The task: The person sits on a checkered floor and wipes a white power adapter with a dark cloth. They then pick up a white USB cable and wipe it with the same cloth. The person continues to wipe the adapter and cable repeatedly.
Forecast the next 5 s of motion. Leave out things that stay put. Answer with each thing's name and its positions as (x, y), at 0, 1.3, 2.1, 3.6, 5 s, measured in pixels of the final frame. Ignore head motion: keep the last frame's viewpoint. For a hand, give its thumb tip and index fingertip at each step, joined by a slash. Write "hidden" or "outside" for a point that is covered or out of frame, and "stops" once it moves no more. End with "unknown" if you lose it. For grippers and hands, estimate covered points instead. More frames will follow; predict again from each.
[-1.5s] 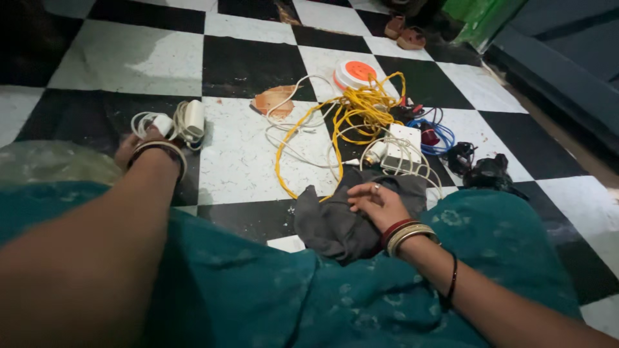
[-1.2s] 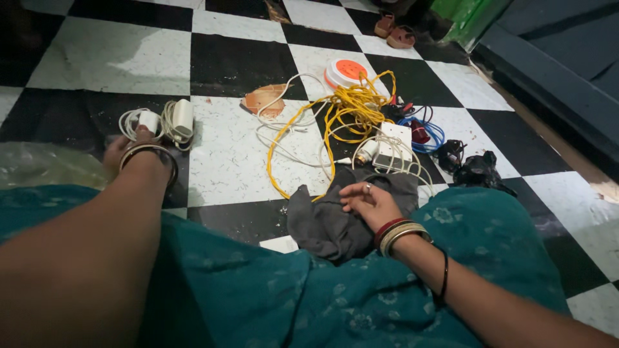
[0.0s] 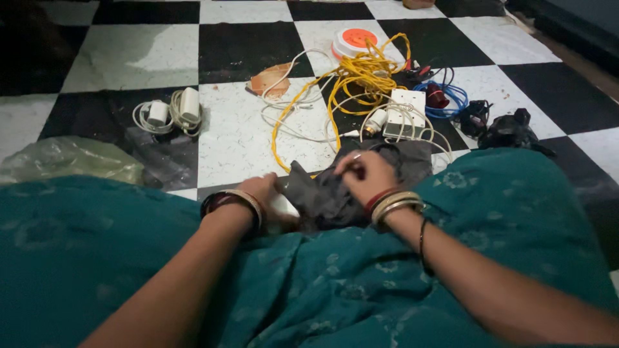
white USB power adapter: (283, 206) (285, 183) (262, 171) (258, 171) (263, 159)
dark grey cloth: (346, 191) (355, 174) (343, 180) (349, 179) (352, 175)
left hand: (293, 221)/(279, 188) (266, 161)/(283, 166) (244, 157)/(258, 155) (223, 172)/(242, 161) (233, 141)/(260, 142)
right hand: (341, 174)/(337, 170) (278, 171)/(284, 159) (253, 185)/(259, 177) (243, 179)/(250, 160) (264, 181)/(286, 155)

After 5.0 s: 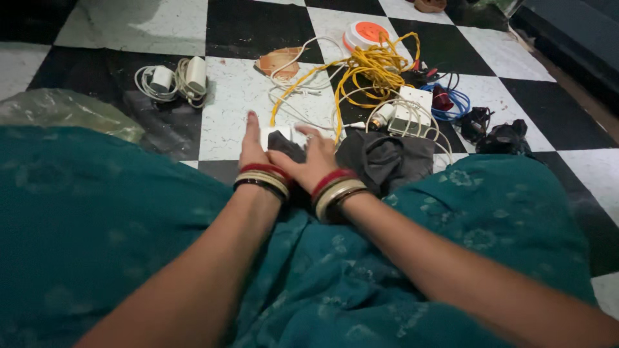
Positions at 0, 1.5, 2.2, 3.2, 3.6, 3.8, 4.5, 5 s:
white USB power adapter: (277, 138) (310, 140) (288, 148) (270, 135) (286, 148) (285, 137) (290, 146) (274, 151)
dark grey cloth: (366, 164) (352, 175) (361, 170) (357, 160) (363, 164) (366, 163) (358, 178) (361, 170)
left hand: (250, 115)/(275, 120) (281, 108)/(314, 109) (275, 122)/(291, 114) (261, 117)/(276, 116) (272, 110)/(281, 112) (267, 112)/(278, 110) (275, 112)/(299, 107) (256, 118)/(284, 112)
right hand: (277, 160)/(300, 138) (313, 117)/(319, 115) (297, 124)/(316, 114) (263, 146)/(304, 129) (303, 129)/(308, 144) (315, 122)/(338, 114) (285, 111)/(298, 91) (250, 118)/(262, 107)

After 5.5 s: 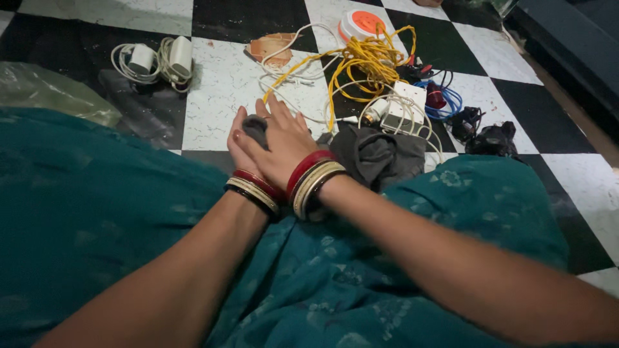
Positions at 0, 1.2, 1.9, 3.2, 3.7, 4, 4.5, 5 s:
white USB power adapter: hidden (276, 147) (262, 138) (274, 131) (286, 136) (287, 142) (284, 139) (271, 150)
dark grey cloth: (360, 159) (343, 179) (361, 157) (350, 153) (358, 154) (359, 153) (353, 152) (350, 151)
left hand: (239, 109)/(272, 96) (256, 107)/(285, 105) (228, 110)/(257, 108) (259, 114)/(280, 116) (275, 112)/(286, 115) (283, 121)/(294, 124) (278, 121)/(290, 122) (268, 127)/(281, 127)
right hand: (234, 135)/(260, 98) (273, 106)/(274, 114) (292, 155)/(298, 137) (276, 142)/(286, 131) (299, 132)/(302, 125) (293, 124)/(293, 107) (290, 118)/(291, 94) (271, 140)/(284, 98)

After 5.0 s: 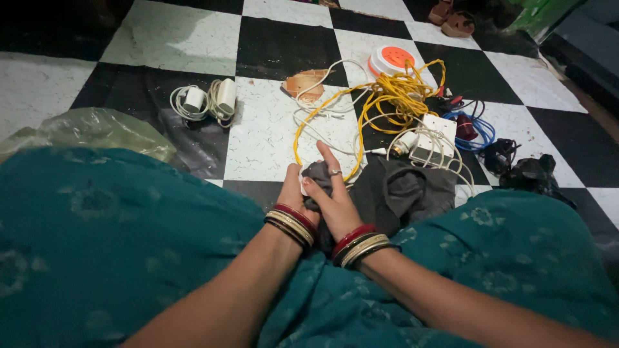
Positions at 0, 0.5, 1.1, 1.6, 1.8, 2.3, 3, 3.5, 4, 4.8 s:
white USB power adapter: (304, 186) (307, 175) (306, 177) (337, 199) (348, 211) (312, 178) (300, 178) (293, 178) (287, 171) (298, 180)
dark grey cloth: (379, 193) (380, 195) (382, 197) (374, 199) (379, 190) (365, 196) (374, 206) (376, 209) (386, 208) (381, 203)
left hand: (301, 164)/(313, 165) (304, 153)/(314, 158) (300, 154)/(317, 162) (356, 158)/(362, 157) (378, 177)/(372, 172) (311, 134)/(305, 144) (300, 151)/(313, 158) (290, 157)/(299, 165) (283, 162)/(298, 163) (293, 159)/(305, 157)
right hand: (305, 182)/(318, 143) (314, 163)/(318, 155) (312, 191)/(327, 165) (396, 112)/(385, 121) (423, 90)/(402, 91) (366, 190)/(367, 169) (299, 199)/(317, 173) (302, 186)/(327, 166) (301, 200)/(310, 183) (305, 163)/(315, 150)

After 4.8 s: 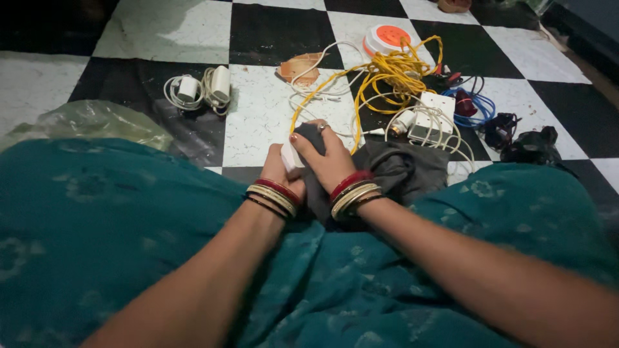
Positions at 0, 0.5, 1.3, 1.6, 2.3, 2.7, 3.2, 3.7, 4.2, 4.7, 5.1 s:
white USB power adapter: (291, 159) (296, 160) (316, 162) (292, 156) (282, 149) (318, 149) (303, 138) (299, 145) (295, 152) (291, 159) (296, 156)
dark grey cloth: (372, 174) (369, 173) (387, 177) (373, 174) (377, 174) (359, 184) (352, 168) (365, 172) (366, 168) (364, 171) (372, 173)
left hand: (285, 139)/(296, 136) (288, 136)/(297, 137) (313, 133)/(324, 135) (285, 119)/(303, 124) (262, 120)/(287, 120) (314, 115)/(331, 126) (287, 113)/(307, 107) (272, 119)/(301, 124) (261, 128)/(287, 119) (269, 130)/(295, 130) (282, 117)/(298, 116)
right hand: (295, 138)/(304, 126) (294, 131)/(308, 119) (356, 125)/(340, 128) (320, 134)/(290, 131) (297, 160)/(298, 130) (317, 164)/(327, 130) (339, 106)/(350, 89) (289, 134)/(300, 115) (285, 166)/(281, 143) (289, 140)/(297, 121) (305, 147)/(314, 127)

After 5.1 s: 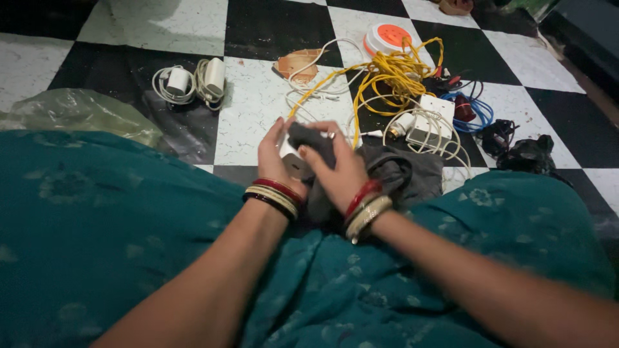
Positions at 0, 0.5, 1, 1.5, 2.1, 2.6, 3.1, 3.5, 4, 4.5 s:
white USB power adapter: (294, 160) (300, 153) (325, 161) (326, 170) (313, 156) (312, 165) (316, 169) stops
dark grey cloth: (372, 182) (354, 194) (357, 188) (357, 192) (356, 185) (353, 198) (353, 202) (351, 202) (354, 202) (354, 206)
left hand: (280, 120)/(297, 119) (289, 114)/(300, 122) (343, 180)/(306, 115) (335, 183)/(306, 105) (336, 170)/(284, 106) (328, 183)/(298, 113) (328, 189)/(310, 112) (331, 192)/(310, 116) (331, 187)/(322, 114) (324, 193)/(317, 119)
right hand: (304, 152)/(314, 132) (329, 169)/(334, 157) (337, 154)/(338, 139) (333, 157)/(338, 142) (359, 136)/(349, 136) (332, 156)/(329, 155) (334, 166)/(331, 156) (342, 175)/(340, 160) (343, 153)/(340, 157) (331, 170)/(327, 169)

